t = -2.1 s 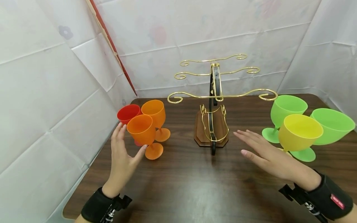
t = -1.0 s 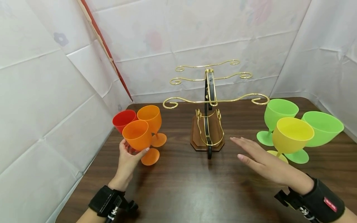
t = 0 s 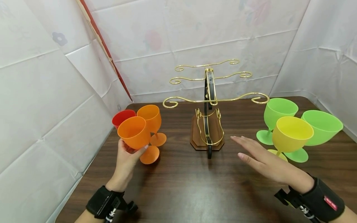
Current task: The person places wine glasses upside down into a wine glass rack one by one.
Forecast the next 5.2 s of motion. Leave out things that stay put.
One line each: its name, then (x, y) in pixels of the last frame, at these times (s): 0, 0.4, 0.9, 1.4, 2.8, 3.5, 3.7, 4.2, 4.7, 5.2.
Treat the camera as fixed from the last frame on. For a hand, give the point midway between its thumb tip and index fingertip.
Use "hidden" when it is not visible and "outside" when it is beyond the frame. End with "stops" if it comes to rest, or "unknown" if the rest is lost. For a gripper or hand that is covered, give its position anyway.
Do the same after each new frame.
orange plastic wine glass: (136, 136) (140, 136) (172, 146) (198, 148) (210, 166) (210, 160) (211, 158) (211, 156) (212, 154) (209, 153)
left hand: (133, 140) (139, 141) (170, 151) (193, 151) (203, 148) (201, 147) (203, 149) (204, 152) (204, 158) (200, 158)

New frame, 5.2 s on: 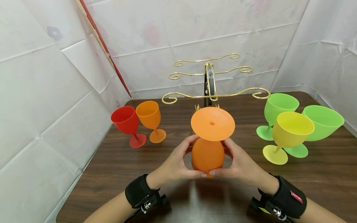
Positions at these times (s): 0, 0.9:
orange plastic wine glass: (209, 149) (183, 121)
left hand: (200, 155) (176, 127)
right hand: (205, 153) (215, 149)

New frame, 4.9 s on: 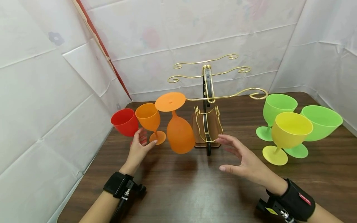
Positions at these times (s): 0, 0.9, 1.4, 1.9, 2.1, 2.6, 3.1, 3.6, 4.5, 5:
orange plastic wine glass: (149, 118) (149, 118) (150, 117) (150, 114) (149, 115) (143, 130) (143, 138) (156, 147) (201, 149) (217, 144)
left hand: (145, 134) (149, 127) (149, 125) (151, 122) (150, 123) (145, 139) (147, 149) (159, 156) (199, 157) (212, 152)

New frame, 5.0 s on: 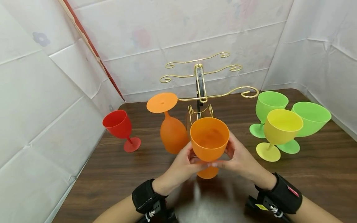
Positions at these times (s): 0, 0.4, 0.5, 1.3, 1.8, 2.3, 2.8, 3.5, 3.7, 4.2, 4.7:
orange plastic wine glass: (210, 144) (209, 145) (210, 145) (203, 170) (204, 172) (207, 172) (208, 165) (206, 159) (207, 159) (208, 159) (198, 160)
left hand: (206, 152) (202, 152) (199, 152) (194, 154) (198, 153) (199, 160) (199, 163) (199, 163) (198, 161) (199, 163) (190, 163)
right hand: (207, 146) (208, 147) (210, 148) (206, 164) (213, 176) (222, 156) (213, 156) (205, 162) (207, 159) stops

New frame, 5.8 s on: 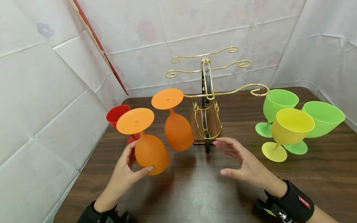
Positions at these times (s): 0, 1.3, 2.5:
orange plastic wine glass: (149, 149) (155, 119) (181, 102)
left hand: (142, 153) (150, 123) (171, 105)

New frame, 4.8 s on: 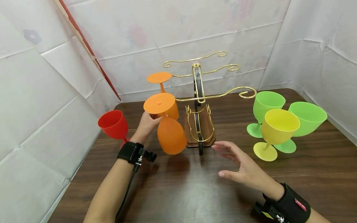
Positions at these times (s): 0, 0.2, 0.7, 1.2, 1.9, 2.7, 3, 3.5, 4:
left hand: (159, 109) (155, 110) (147, 122) (139, 141) (118, 150) (105, 140) (109, 136) (116, 129) (115, 125)

